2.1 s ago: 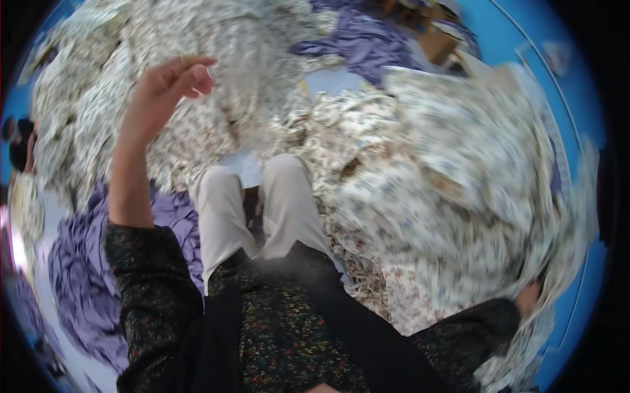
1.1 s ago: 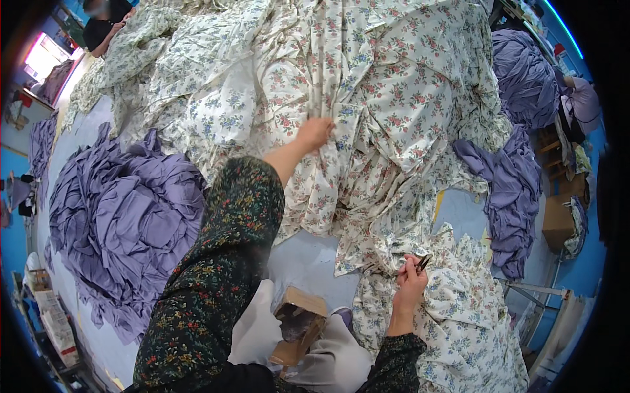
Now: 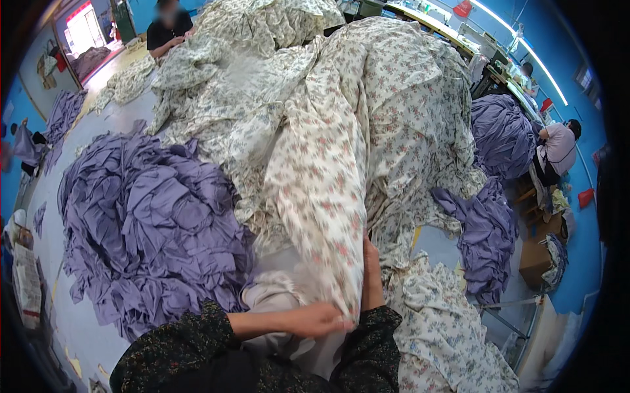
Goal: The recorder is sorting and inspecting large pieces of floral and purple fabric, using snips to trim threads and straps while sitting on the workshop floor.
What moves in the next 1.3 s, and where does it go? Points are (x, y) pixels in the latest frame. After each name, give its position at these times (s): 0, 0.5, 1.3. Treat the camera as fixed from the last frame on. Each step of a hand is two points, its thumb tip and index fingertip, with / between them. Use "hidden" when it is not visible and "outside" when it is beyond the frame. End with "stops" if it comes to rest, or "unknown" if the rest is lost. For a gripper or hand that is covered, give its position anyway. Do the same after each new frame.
white floral fabric cover with straps: (323, 187) (351, 273) (366, 231)
left hand: (349, 326)/(335, 326) (326, 206)/(325, 204) (386, 256)/(396, 251)
right hand: (362, 235)/(352, 242) (443, 347)/(461, 332) (490, 274)/(491, 266)

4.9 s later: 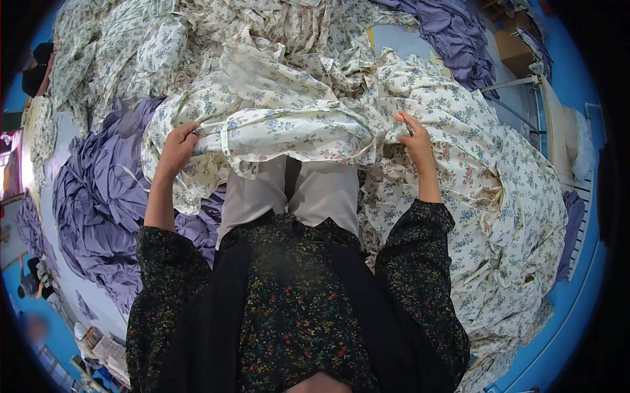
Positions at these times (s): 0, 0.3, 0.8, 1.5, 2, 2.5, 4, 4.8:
black thread snips: (409, 128) (371, 134) (262, 158) (311, 170) (355, 232) (359, 243) (341, 156) (328, 172)
white floral fabric cover with straps: (276, 113) (256, 115) (227, 121) (237, 133) (239, 128) (240, 130) (236, 127) (239, 131)
left hand: (195, 136)/(200, 133) (198, 130)/(198, 130) (215, 152)/(214, 148) (255, 172)/(263, 173) (218, 158)/(219, 163) (299, 167)/(307, 159) (279, 163)/(283, 156) (265, 181)/(275, 172)
right hand: (399, 137)/(397, 119) (406, 126)/(404, 127) (254, 169)/(251, 171) (297, 179)/(297, 183) (333, 237)/(339, 238) (345, 237)/(342, 233) (322, 159)/(326, 157) (310, 171)/(311, 165)

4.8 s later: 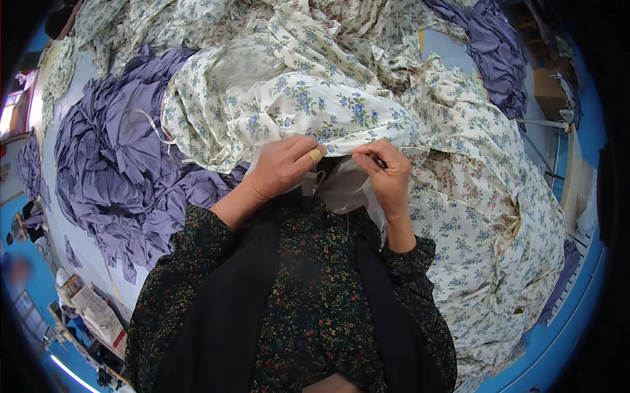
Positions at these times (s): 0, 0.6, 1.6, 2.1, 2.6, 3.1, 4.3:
black thread snips: (378, 161) (359, 220) (380, 195) (367, 192) (371, 193) (377, 186) (354, 163)
white floral fabric cover with straps: (287, 96) (286, 101) (287, 111) (290, 112) (287, 111) (288, 106) (283, 102)
left hand: (307, 156)/(322, 148) (312, 160)/(323, 152) (334, 238)/(337, 233) (328, 230)/(350, 227) (320, 222)/(343, 211) (336, 173)/(341, 170) (325, 165)/(333, 161)
right hand: (360, 155)/(362, 149) (341, 219)/(345, 219) (373, 195)/(380, 186) (360, 191)/(369, 185) (361, 190)/(370, 184) (363, 178)/(368, 171) (352, 166)/(354, 159)

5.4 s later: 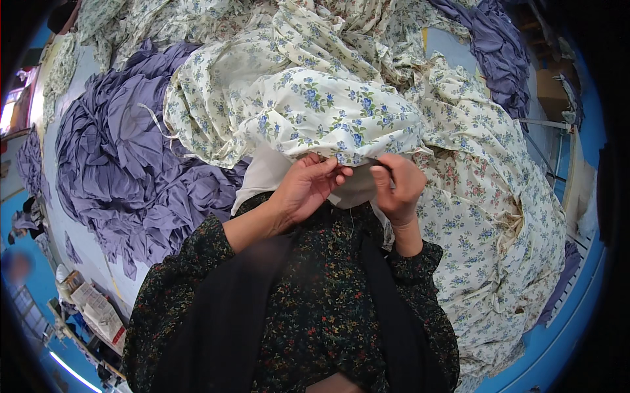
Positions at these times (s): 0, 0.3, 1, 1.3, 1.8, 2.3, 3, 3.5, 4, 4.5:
black thread snips: (380, 165) (393, 162) (422, 145) (379, 154) (386, 169) (376, 161) (364, 151) (361, 151) (392, 155) (432, 118)
left hand: (334, 161)/(342, 163) (297, 203)/(300, 188) (336, 145)/(342, 143) (341, 140)/(346, 142) (336, 135)/(343, 139) (336, 141)/(343, 142) (336, 139)/(343, 141) (336, 142)/(345, 144) (332, 136)/(340, 137) (288, 90)/(298, 84)
right hand: (372, 167)/(382, 161) (393, 165)/(396, 145) (407, 142)/(408, 144) (378, 146)/(380, 135) (359, 186)/(366, 183) (365, 164)/(369, 160) (364, 154)/(372, 146) (360, 150)/(361, 142) (380, 148)/(380, 145) (417, 113)/(412, 118)

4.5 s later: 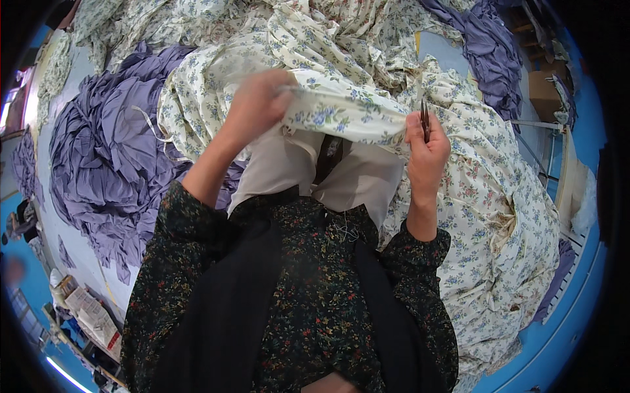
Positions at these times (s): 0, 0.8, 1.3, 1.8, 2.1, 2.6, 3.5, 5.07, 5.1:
black thread snips: (425, 122) (435, 164) (491, 155) (367, 169) (377, 187) (385, 207) (379, 184) (372, 189) (370, 190)
white floral fabric cover with straps: (283, 88) (300, 86) (313, 82) (290, 97) (287, 98) (294, 93) (295, 90) (294, 96) (294, 96)
left hand: (284, 94)/(294, 88) (296, 131)/(286, 115) (273, 120)/(280, 107) (333, 201)/(321, 200) (341, 128)/(352, 140) (326, 108)/(341, 103) (320, 109)/(330, 111) (344, 170)/(343, 173) (344, 170)/(343, 173)
right hand: (410, 117)/(406, 122) (424, 159)/(435, 138) (474, 140)/(481, 132) (353, 171)/(348, 170) (361, 188)/(353, 185) (369, 206)/(365, 205) (363, 183)/(358, 181) (358, 178)/(359, 176) (355, 178)/(357, 177)

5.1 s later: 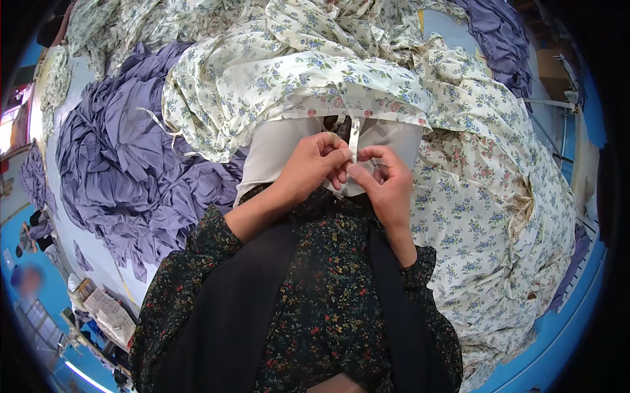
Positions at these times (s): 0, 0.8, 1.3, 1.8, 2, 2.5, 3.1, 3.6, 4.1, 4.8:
black thread snips: (380, 173) (385, 177) (389, 175) (391, 174) (400, 176) (421, 186) (409, 190) (356, 126) (375, 136) (367, 129)
left hand: (350, 153)/(349, 157) (353, 154)/(351, 154) (358, 159)/(358, 157) (367, 155)/(366, 157) (357, 137)/(358, 143) (332, 103)/(335, 107) (335, 94)/(337, 105) (188, 50)/(216, 30) (338, 113)/(336, 133) (339, 124)/(340, 137)
right hand: (363, 160)/(365, 160) (379, 167)/(376, 166) (377, 163)/(378, 162) (375, 172)/(372, 169) (386, 177)/(379, 170) (402, 182)/(399, 179) (394, 190)/(388, 191) (351, 129)/(347, 123) (360, 137)/(356, 142) (361, 129)/(372, 126)

